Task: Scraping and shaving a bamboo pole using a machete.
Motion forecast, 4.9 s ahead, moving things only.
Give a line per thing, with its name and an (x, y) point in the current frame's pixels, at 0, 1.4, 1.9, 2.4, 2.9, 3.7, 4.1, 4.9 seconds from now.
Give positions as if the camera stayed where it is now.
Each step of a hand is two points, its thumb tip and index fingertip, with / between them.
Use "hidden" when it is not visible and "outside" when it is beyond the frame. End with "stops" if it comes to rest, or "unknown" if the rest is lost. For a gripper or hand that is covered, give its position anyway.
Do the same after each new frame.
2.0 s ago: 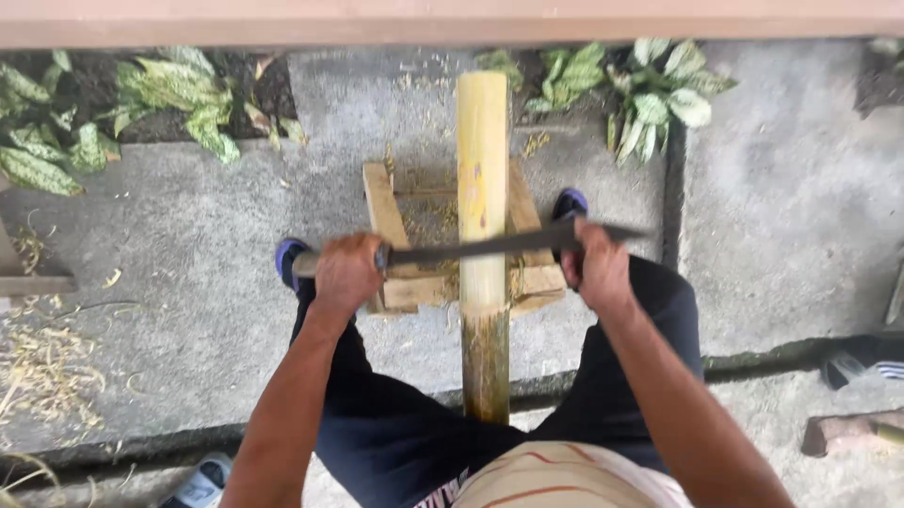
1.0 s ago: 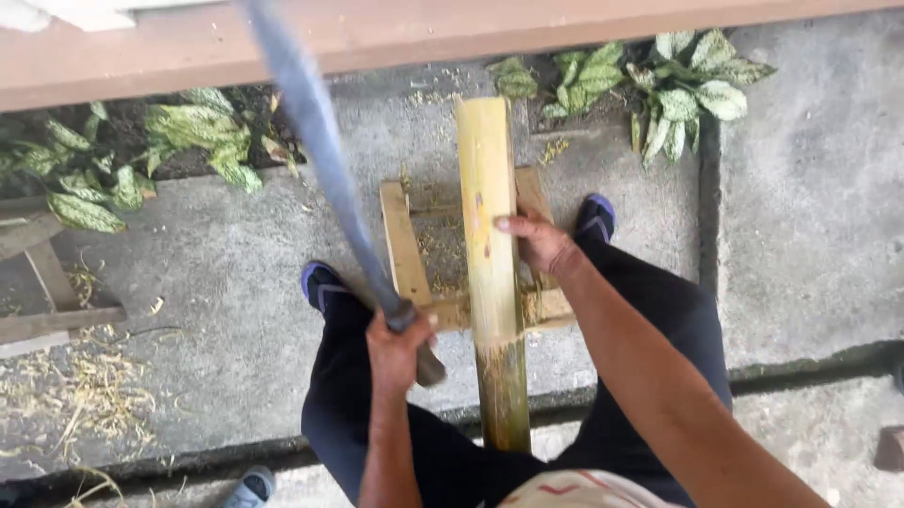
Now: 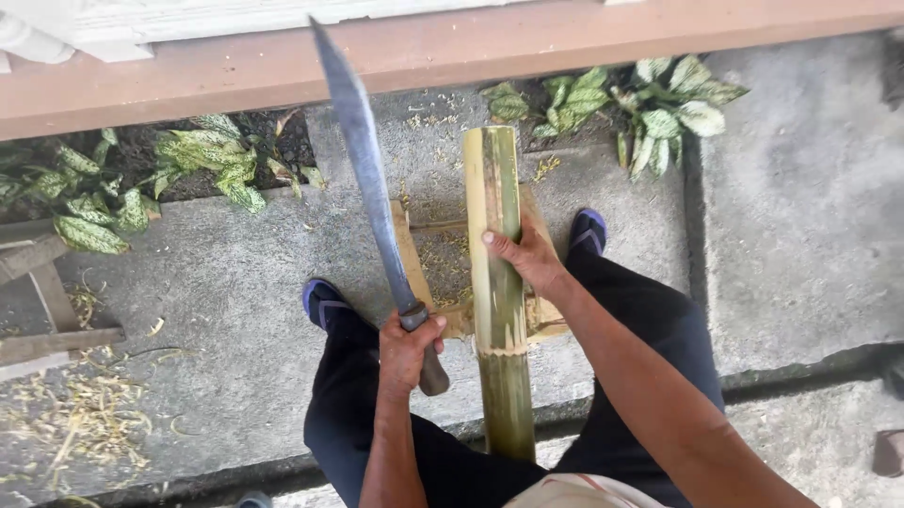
machete with wooden handle: (379, 212) (453, 119) (450, 121) (441, 121) (450, 167) (449, 329) (443, 167) (439, 230)
left hand: (442, 317)/(429, 312) (432, 131)/(400, 143) (426, 131)/(391, 143) (431, 129)/(386, 140) (436, 180)/(392, 191) (435, 344)/(398, 344) (418, 187)/(384, 209) (420, 245)/(383, 252)
right hand: (484, 241)/(504, 209) (555, 112)/(574, 97) (542, 117)/(566, 98) (537, 120)/(560, 97) (534, 166)/(558, 145) (528, 326)/(551, 303) (516, 157)/(546, 149) (514, 227)/(545, 204)

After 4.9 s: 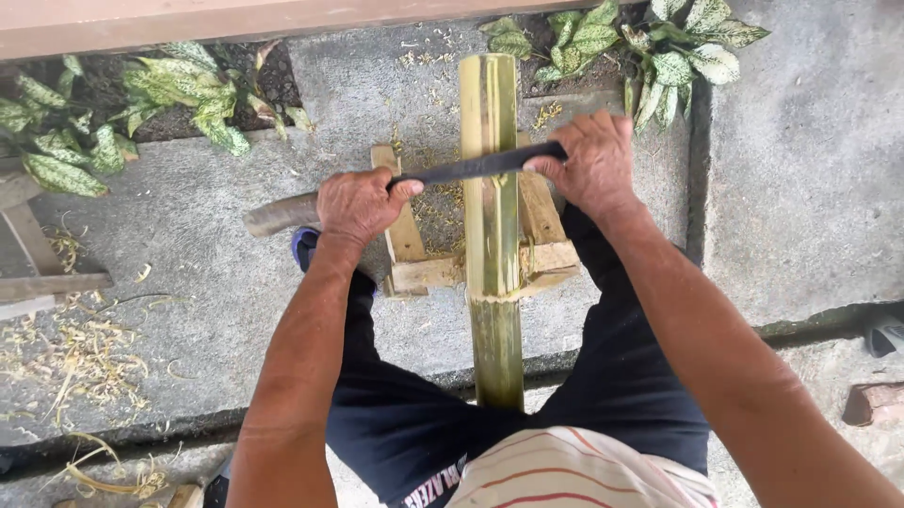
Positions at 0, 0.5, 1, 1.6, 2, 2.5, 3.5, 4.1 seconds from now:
machete with wooden handle: (445, 172) (450, 264) (445, 54) (456, 260) (448, 54) (457, 248) (452, 221) (453, 236)
left hand: (425, 187)/(387, 196) (427, 274)/(390, 276) (425, 74)/(381, 93) (435, 268)/(392, 281) (422, 81)/(377, 108) (438, 255)/(396, 266) (424, 237)/(391, 239) (427, 260)/(392, 263)
right hand: (524, 167)/(558, 146) (525, 267)/(553, 246) (541, 53)/(574, 29) (537, 258)/(563, 238) (536, 49)/(569, 32) (536, 243)/(563, 226) (521, 224)/(549, 202) (524, 237)/(548, 214)

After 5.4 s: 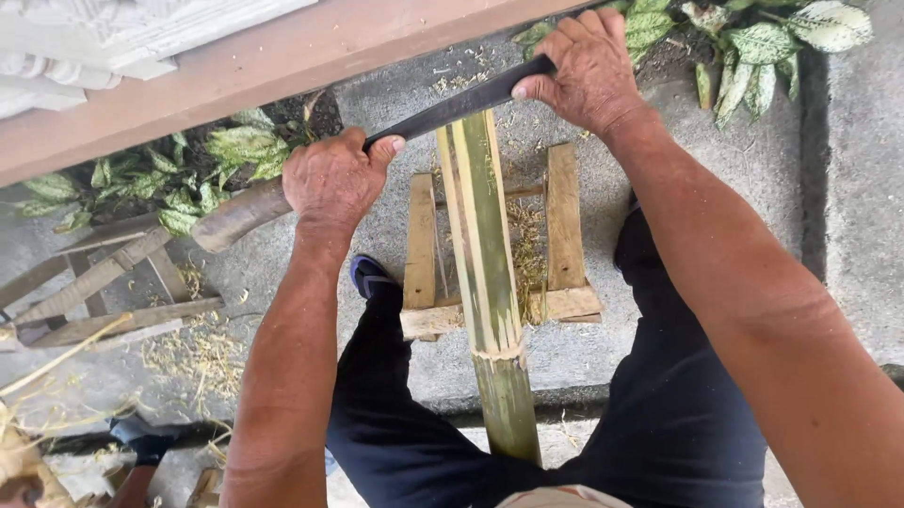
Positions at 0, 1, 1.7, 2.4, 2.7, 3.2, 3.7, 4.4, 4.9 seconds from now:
machete with wooden handle: (421, 123) (461, 344) (427, 118) (448, 275) (419, 132) (420, 185) (446, 337) (437, 330) (423, 210)
left hand: (403, 142)/(360, 161) (449, 355)/(414, 363) (405, 145)/(361, 157) (429, 292)/(395, 307) (402, 149)/(362, 168) (400, 200)/(361, 227) (429, 342)/(394, 352) (422, 327)/(381, 339) (394, 230)/(362, 253)
right hand: (515, 104)/(546, 63) (550, 325)/(575, 293) (511, 103)/(551, 69) (540, 266)/(560, 242) (515, 112)/(550, 88) (509, 163)/(545, 139) (535, 316)/(556, 285) (533, 314)/(562, 287) (507, 186)/(546, 168)

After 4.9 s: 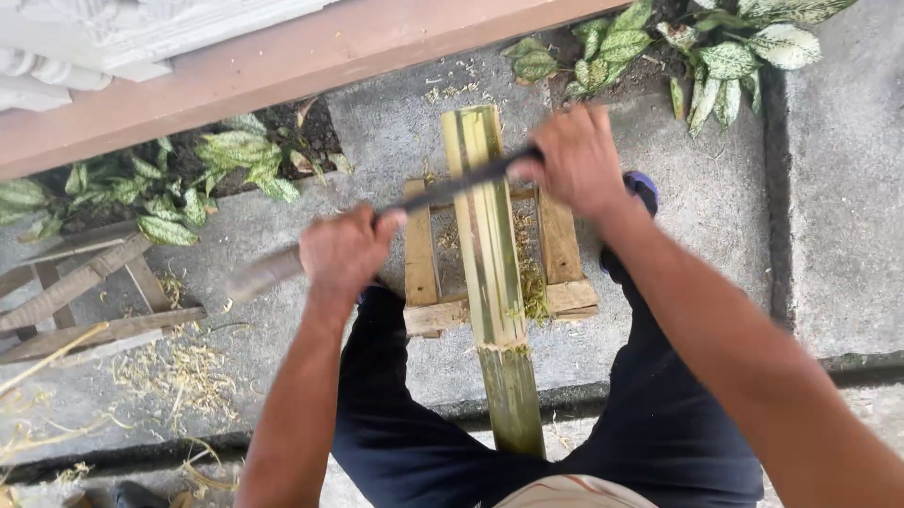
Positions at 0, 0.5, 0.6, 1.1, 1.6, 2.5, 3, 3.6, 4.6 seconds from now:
machete with wooden handle: (428, 198) (423, 159) (416, 132) (418, 170) (429, 163) (431, 224) (432, 226) (442, 302) (434, 208)
left hand: (401, 216)/(368, 240) (396, 184)/(360, 209) (391, 155)/(352, 176) (389, 174)/(353, 192) (400, 182)/(364, 202) (404, 237)/(370, 260) (418, 231)/(383, 255) (436, 310)/(399, 330) (419, 235)/(386, 260)
right hand: (508, 173)/(543, 157) (503, 141)/(539, 123) (496, 110)/(530, 81) (494, 131)/(530, 109) (499, 138)/(538, 121) (509, 185)/(527, 158) (523, 190)/(540, 166) (537, 271)/(555, 243) (522, 178)/(550, 161)

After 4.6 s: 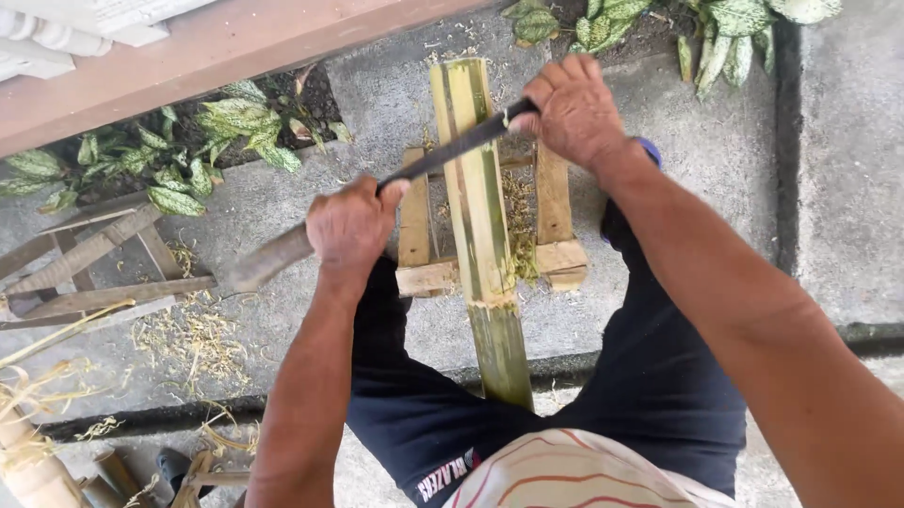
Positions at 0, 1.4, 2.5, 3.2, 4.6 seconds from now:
machete with wooden handle: (421, 167) (434, 247) (435, 275) (439, 285) (453, 251)
left hand: (405, 193)/(374, 220) (417, 267)/(390, 271) (419, 284)/(390, 287) (415, 294)/(394, 294) (437, 273)/(409, 279)
right hand: (510, 133)/(540, 116) (522, 229)/(547, 204) (527, 251)/(550, 227) (520, 275)/(544, 256) (539, 240)/(558, 217)

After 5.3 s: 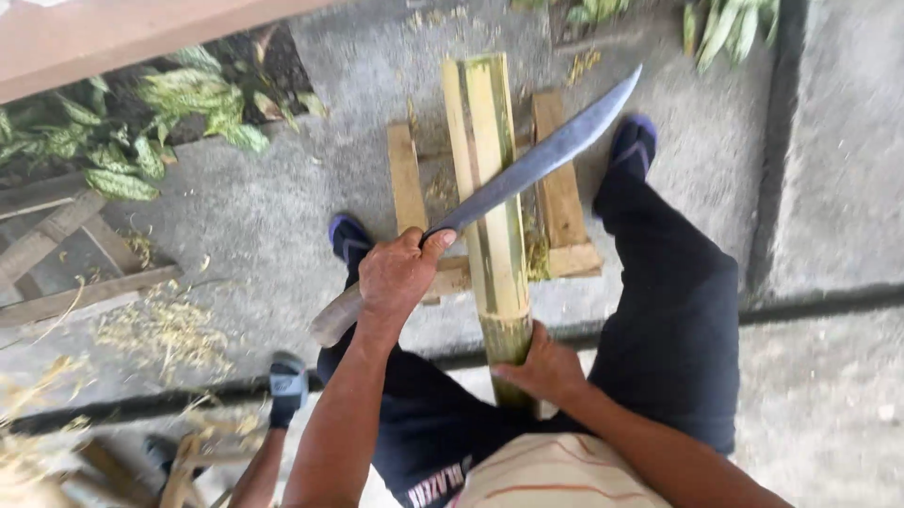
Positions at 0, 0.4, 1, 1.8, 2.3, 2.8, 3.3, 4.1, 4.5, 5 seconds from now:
machete with wooden handle: (477, 205) (495, 207) (484, 208) (476, 222) (441, 91) (447, 70) (461, 139) (475, 287) (438, 85) (465, 211)
bamboo pole: (496, 237) (499, 243) (509, 248) (503, 265) stops
left hand: (452, 239)/(422, 259) (464, 244)/(437, 259) (474, 234)/(452, 248) (461, 245)/(431, 251) (420, 112)/(390, 128) (427, 88)/(393, 104) (442, 159)/(407, 169) (456, 297)/(424, 303) (419, 109)/(381, 129) (442, 231)/(404, 242)
right hand: (494, 376)/(537, 325) (509, 374)/(528, 322) (509, 356)/(534, 303) (560, 188)/(578, 144) (537, 58)/(584, 20) (549, 54)/(599, 6) (551, 129)/(599, 95) (557, 276)/(585, 243) (540, 79)/(582, 42) (545, 201)/(581, 162)

